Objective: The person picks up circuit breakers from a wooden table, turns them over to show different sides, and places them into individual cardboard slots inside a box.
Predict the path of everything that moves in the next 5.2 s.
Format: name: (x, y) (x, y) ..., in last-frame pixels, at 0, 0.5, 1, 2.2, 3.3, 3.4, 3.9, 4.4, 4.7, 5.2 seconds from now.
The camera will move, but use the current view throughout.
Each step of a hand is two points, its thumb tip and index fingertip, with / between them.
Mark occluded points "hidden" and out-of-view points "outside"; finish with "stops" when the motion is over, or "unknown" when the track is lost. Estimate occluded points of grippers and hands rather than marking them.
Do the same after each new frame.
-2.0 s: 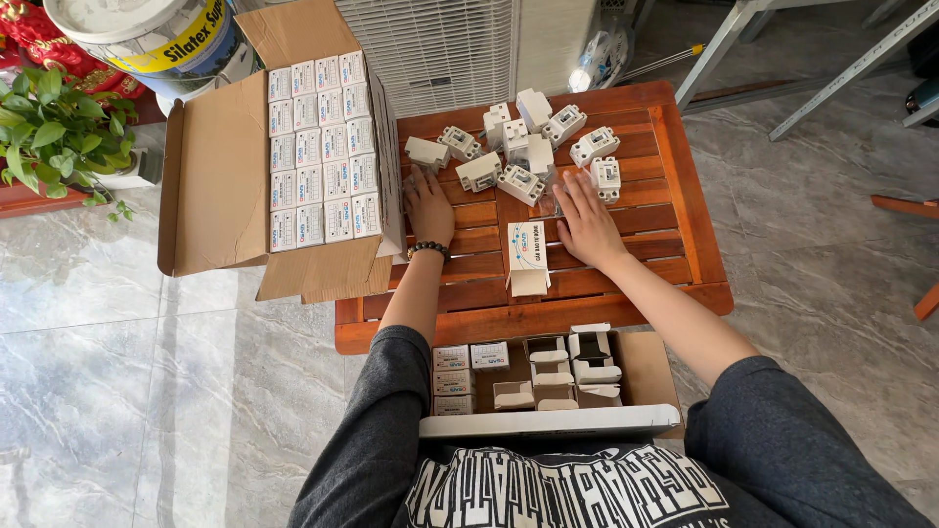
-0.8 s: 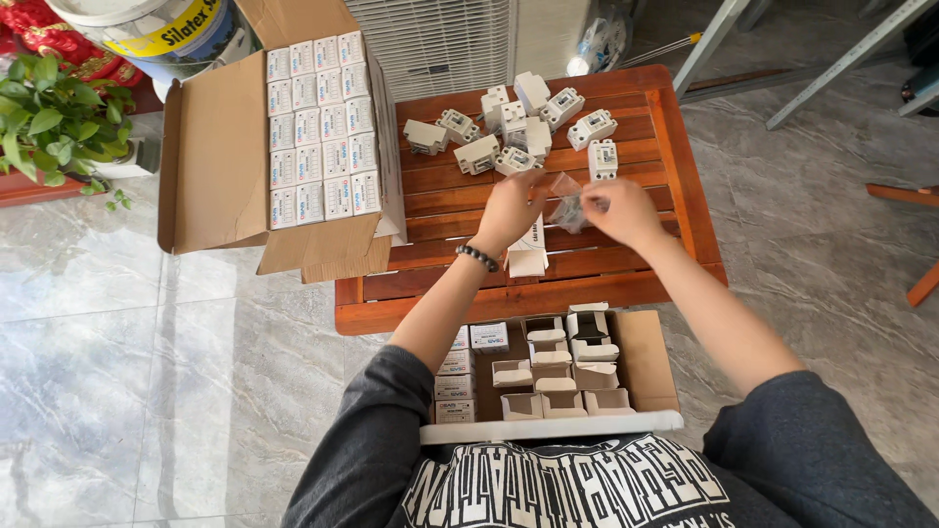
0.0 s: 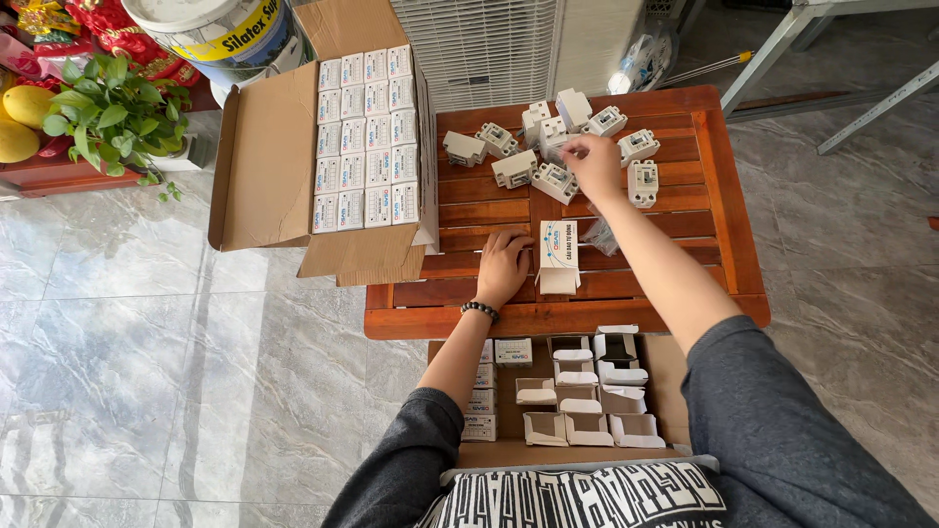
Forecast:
small white printed carton: (558, 254) (558, 254) (558, 254) (558, 254) (566, 266) (567, 267) (553, 265) (558, 255) (555, 260) (549, 300)
small clear bag of screws: (558, 148) (603, 208) hidden hidden hidden hidden hidden hidden hidden hidden
left hand: (525, 250)/(531, 240) (524, 250)/(530, 244) (525, 249)/(532, 242) (527, 251)/(533, 245) (537, 264)/(519, 237) (548, 290)/(527, 248) (516, 229)/(517, 235) (519, 226)/(519, 227) (522, 255)/(514, 258) (508, 245)/(507, 251)
right hand: (561, 154)/(559, 148) (612, 221)/(609, 212) (542, 140)/(520, 135) (606, 172)/(606, 166) (564, 287)/(581, 243) (557, 296)/(582, 254) (567, 230)/(574, 243) (566, 224)/(569, 224) (556, 260)/(560, 258) (613, 176)/(652, 155)

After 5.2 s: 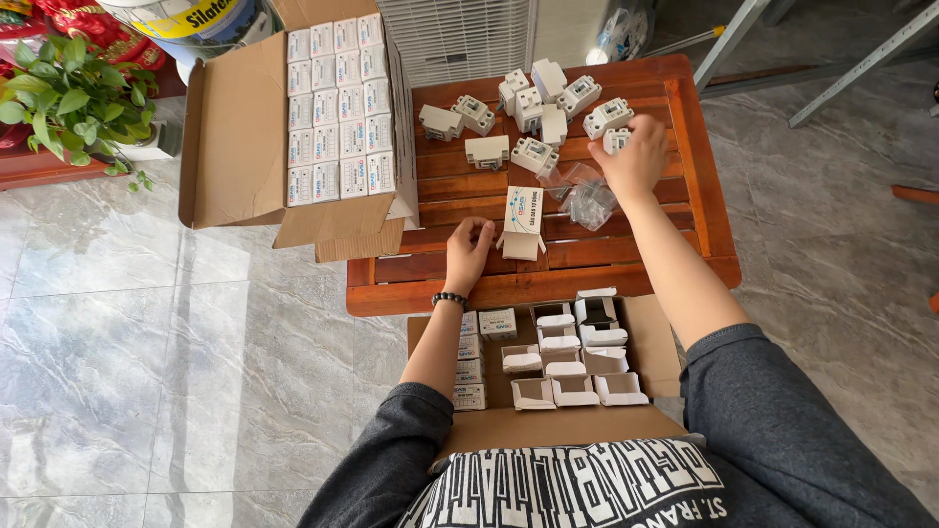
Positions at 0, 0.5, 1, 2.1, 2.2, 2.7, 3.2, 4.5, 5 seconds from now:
white circuit breaker: (618, 142) (604, 99) (541, 222) (556, 282) (553, 284) (538, 300) (560, 275) stops
left hand: (489, 219)/(490, 226) (479, 207)/(478, 200) (520, 250)/(499, 200) (530, 294)/(516, 248) (525, 303)/(509, 254) (558, 347)/(520, 290) (525, 304)/(493, 253) (517, 285)/(498, 239) (528, 293)/(509, 246)
right hand: (593, 147)/(630, 125) (594, 121)/(622, 93) (548, 250)/(567, 196) (578, 311)/(618, 244) (585, 308)/(624, 238) (547, 300)/(554, 251) (590, 291)/(617, 225) (594, 285)/(610, 237) (589, 291)/(606, 229)

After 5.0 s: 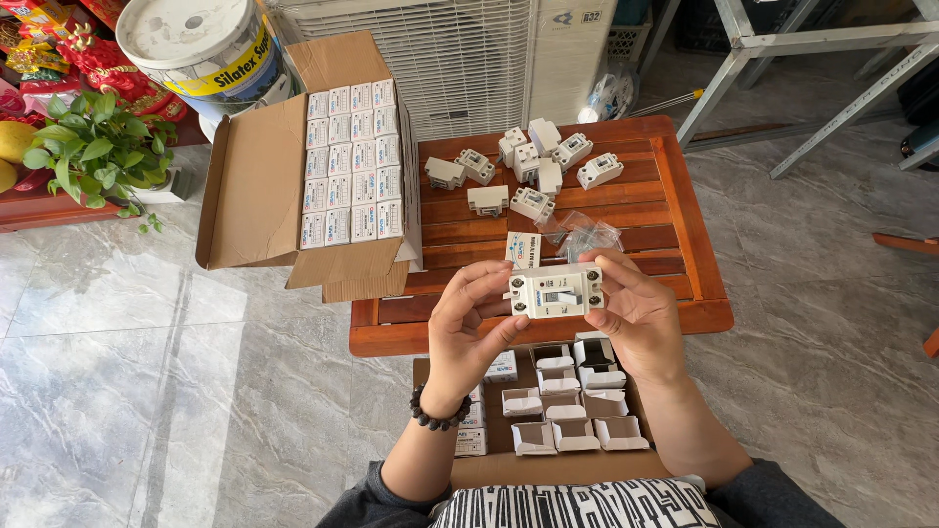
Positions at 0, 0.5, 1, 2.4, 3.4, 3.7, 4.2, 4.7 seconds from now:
white circuit breaker: (556, 292) (557, 289) (561, 287) (558, 283) (551, 289) (533, 299) (525, 305) (536, 294)
left hand: (526, 317)/(508, 274) (526, 317)/(511, 280) (536, 325)/(514, 265) (522, 316)/(503, 269) (535, 317)/(513, 256) (557, 317)/(521, 268) (492, 299)/(518, 282) (532, 296)/(522, 276)
right hand: (582, 317)/(596, 259) (589, 317)/(606, 262) (594, 316)/(611, 265) (595, 321)/(609, 274) (568, 310)/(594, 268) (543, 319)/(559, 284) (538, 327)/(551, 289) (548, 309)/(562, 263)

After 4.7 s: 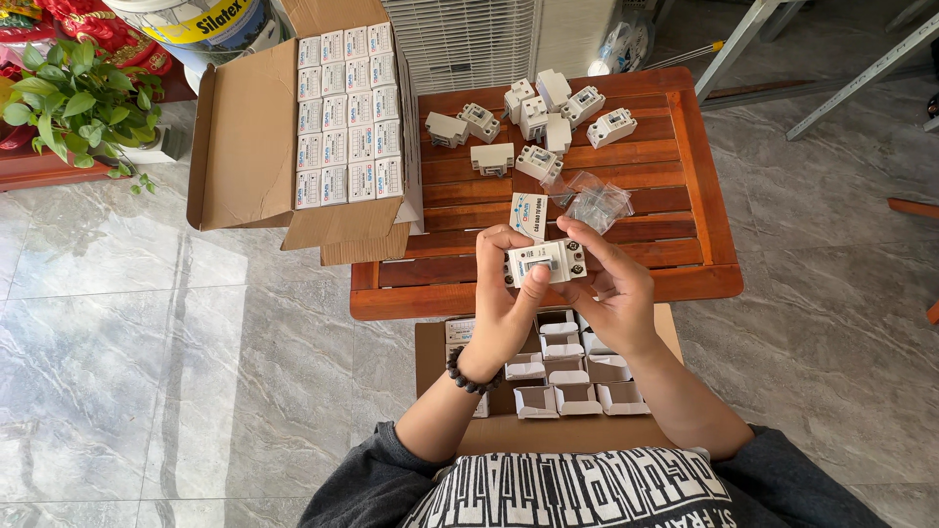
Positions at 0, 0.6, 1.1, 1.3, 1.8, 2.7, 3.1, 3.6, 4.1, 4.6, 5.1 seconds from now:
small white printed carton: (528, 216) (528, 216) (528, 216) (528, 216) (527, 206) (532, 255) (534, 268) (532, 268) (530, 265) (528, 265) (531, 241)
white circuit breaker: (544, 264) (567, 256) (564, 257) (561, 258) (535, 240) (535, 219) (541, 231) (518, 252) (519, 260) (518, 259) (523, 235)
left hand: (540, 266)/(530, 245) (538, 278)/(528, 231) (534, 279)/(526, 255) (532, 279)/(521, 256) (512, 269)/(490, 229) (518, 249)/(498, 206) (526, 248)/(514, 212) (505, 264)/(515, 238) (509, 275)/(522, 257) (511, 273)/(522, 257) (519, 249)/(519, 229)
right hand: (556, 280)/(573, 231) (584, 278)/(614, 222) (596, 281)/(604, 229) (597, 285)/(604, 231) (532, 230)/(537, 197) (548, 257)/(541, 257) (525, 277)/(541, 256) (528, 282)/(544, 258) (530, 280)/(537, 246) (529, 281)/(538, 252) (537, 235)/(569, 189)

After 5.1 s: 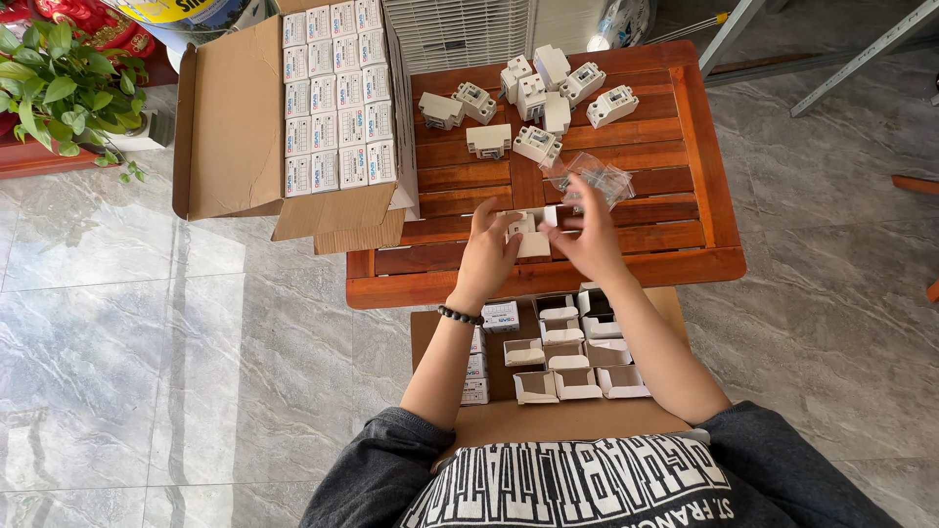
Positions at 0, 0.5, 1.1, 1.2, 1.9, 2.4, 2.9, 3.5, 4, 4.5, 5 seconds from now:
small clear bag of screws: hidden (589, 196) (570, 165) (542, 183) (540, 252) (567, 221) (557, 230) (555, 229) (550, 230) (544, 245) (551, 234)
left hand: (518, 237)/(518, 217) (511, 233)/(513, 217) (542, 229)/(547, 220) (532, 222)/(548, 210) (536, 244)/(527, 210) (547, 257)/(545, 220) (547, 256)/(556, 246) (540, 247)/(543, 235) (536, 241)/(535, 234) (535, 238)/(538, 235) (540, 250)/(542, 230)
right hand: (537, 223)/(569, 175) (584, 217)/(599, 195) (629, 209)/(601, 166) (606, 228)/(569, 186) (548, 244)/(528, 243) (573, 231)/(558, 247) (570, 233)/(553, 250) (562, 241)/(558, 229) (565, 236)/(552, 228) (549, 246)/(548, 235) (562, 237)/(560, 229)

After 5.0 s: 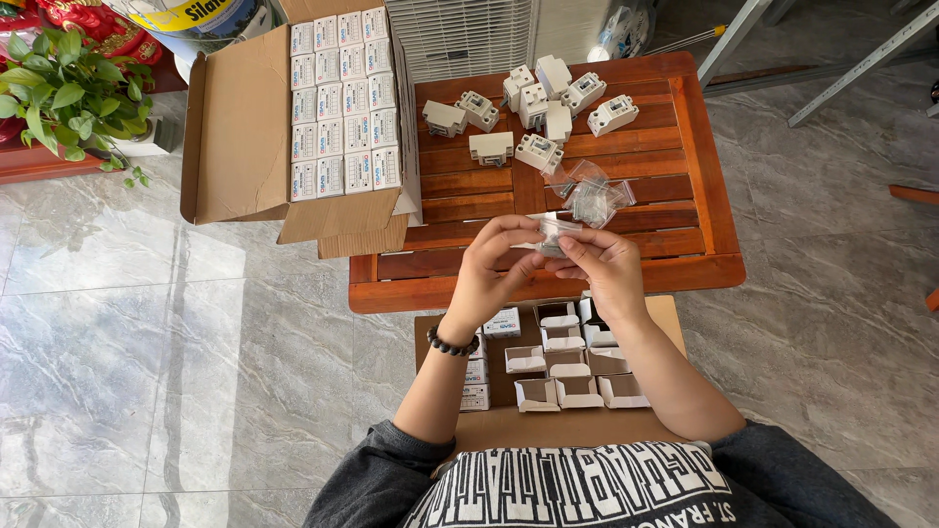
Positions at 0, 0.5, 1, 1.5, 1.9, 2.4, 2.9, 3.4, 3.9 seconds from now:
small clear bag of screws: (552, 238) (549, 246) (542, 247) (539, 219) (540, 227) (540, 227) (540, 227) hidden hidden
left hand: (540, 252)/(542, 233) (543, 258)/(549, 248) (534, 245)/(530, 234) (524, 212)/(530, 206) (528, 225)/(533, 225) (539, 222)/(533, 204) (489, 259)/(491, 204) (518, 266)/(519, 207) (513, 220)/(518, 214)
right hand: (562, 241)/(560, 233) (560, 244)/(554, 237) (556, 246)/(549, 235) (546, 240)/(547, 219) (543, 251)/(542, 239) (543, 254)/(540, 245) (547, 251)/(565, 213) (532, 260)/(537, 220) (544, 217)/(537, 212)

